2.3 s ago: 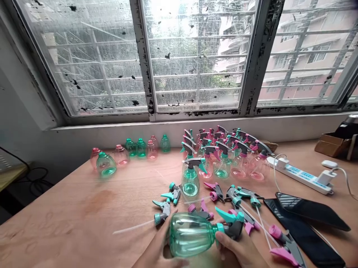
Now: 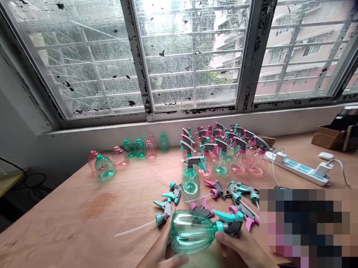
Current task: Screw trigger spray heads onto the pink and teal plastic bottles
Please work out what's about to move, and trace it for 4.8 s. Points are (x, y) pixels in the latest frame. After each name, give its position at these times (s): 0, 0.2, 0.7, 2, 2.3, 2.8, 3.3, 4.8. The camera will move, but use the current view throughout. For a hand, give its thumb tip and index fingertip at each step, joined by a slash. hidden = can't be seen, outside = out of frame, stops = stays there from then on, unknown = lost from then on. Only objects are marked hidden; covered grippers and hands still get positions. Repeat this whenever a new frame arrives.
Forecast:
left hand: (184, 257)/(177, 210) (184, 250)/(172, 204) (184, 256)/(175, 210) (186, 260)/(172, 206) (186, 254)/(171, 204) (185, 257)/(172, 205) (182, 252)/(175, 207) (185, 254)/(170, 204)
right hand: (215, 233)/(216, 237) (216, 233)/(218, 239) (216, 233)/(217, 238) (215, 237)/(213, 233) (215, 233)/(219, 243) (214, 237)/(216, 236) (217, 234)/(221, 246) (212, 240)/(220, 242)

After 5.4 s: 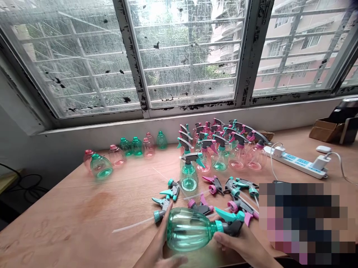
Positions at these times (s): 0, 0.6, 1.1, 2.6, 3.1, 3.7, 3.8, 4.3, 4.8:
left hand: (183, 254)/(170, 204) (180, 255)/(169, 204) (183, 254)/(171, 202) (181, 255)/(173, 206) (180, 259)/(172, 206) (177, 262)/(172, 206) (178, 260)/(173, 208) (178, 262)/(172, 207) (182, 255)/(168, 203)
right hand: (214, 234)/(218, 240) (215, 232)/(216, 233) (215, 231)/(220, 239) (215, 236)/(213, 234) (215, 238)/(213, 229) (216, 234)/(213, 227) (215, 235)/(215, 231) (215, 234)/(214, 227) (215, 234)/(214, 227)

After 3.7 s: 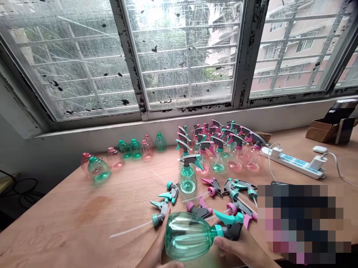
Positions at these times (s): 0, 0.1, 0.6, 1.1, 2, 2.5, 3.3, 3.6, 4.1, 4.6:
left hand: (176, 267)/(170, 210) (177, 265)/(172, 211) (176, 267)/(171, 210) (181, 259)/(166, 206) (177, 263)/(171, 212) (178, 261)/(171, 210) (180, 252)/(168, 206) (175, 264)/(170, 209) (177, 266)/(171, 209) (179, 267)/(168, 207)

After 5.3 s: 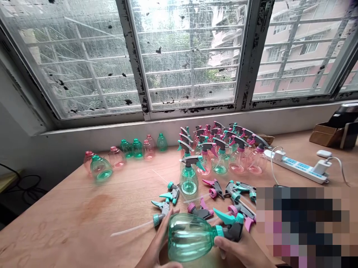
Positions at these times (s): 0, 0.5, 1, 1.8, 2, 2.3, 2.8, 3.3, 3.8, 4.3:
left hand: outside/(172, 210) (179, 267)/(172, 209) outside/(170, 208) (180, 263)/(173, 209) (179, 254)/(172, 207) (178, 265)/(173, 211) (181, 257)/(170, 207) (181, 261)/(172, 209) outside/(173, 211) (177, 266)/(173, 211)
right hand: (214, 237)/(212, 231) (214, 232)/(222, 245) (216, 228)/(214, 230) (216, 229)/(214, 231) (215, 231)/(214, 231) (216, 229)/(214, 227) (218, 227)/(217, 230) (218, 229)/(219, 232) (220, 234)/(219, 237) (219, 231)/(217, 231)

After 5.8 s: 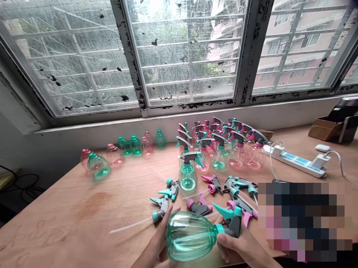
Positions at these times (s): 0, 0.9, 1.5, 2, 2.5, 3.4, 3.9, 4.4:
green bottle with teal and grey spray head: (194, 235) (191, 237) (191, 238) (210, 236) (209, 206) (208, 172) stops
pink and grey spray head: (199, 208) (199, 208) (199, 208) (199, 208) (203, 209) (187, 228) stops
left hand: (180, 260)/(171, 207) (174, 263)/(174, 209) outside/(172, 213) (187, 267)/(177, 210) (200, 215)/(203, 205) (173, 231)/(182, 210) (151, 169)/(147, 164) (154, 142)/(151, 137)
right hand: (216, 235)/(214, 233) (212, 249)/(212, 236) (213, 252)/(211, 237) (235, 232)/(229, 227) unknown

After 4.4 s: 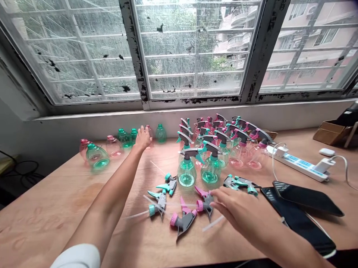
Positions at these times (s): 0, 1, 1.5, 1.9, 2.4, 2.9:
clear pink bottle: (148, 139) (151, 153) outside outside (158, 237) (152, 207)
pink and grey spray head with tube: (207, 203) (207, 203) (236, 221) (313, 267) (219, 212) (218, 201)
left hand: (154, 136)/(151, 131) (163, 153)/(145, 134) outside/(173, 222) outside/(179, 218) (180, 220)/(188, 198) (184, 217)/(121, 185)
right hand: (216, 201)/(214, 204) (206, 212)/(199, 211) unknown

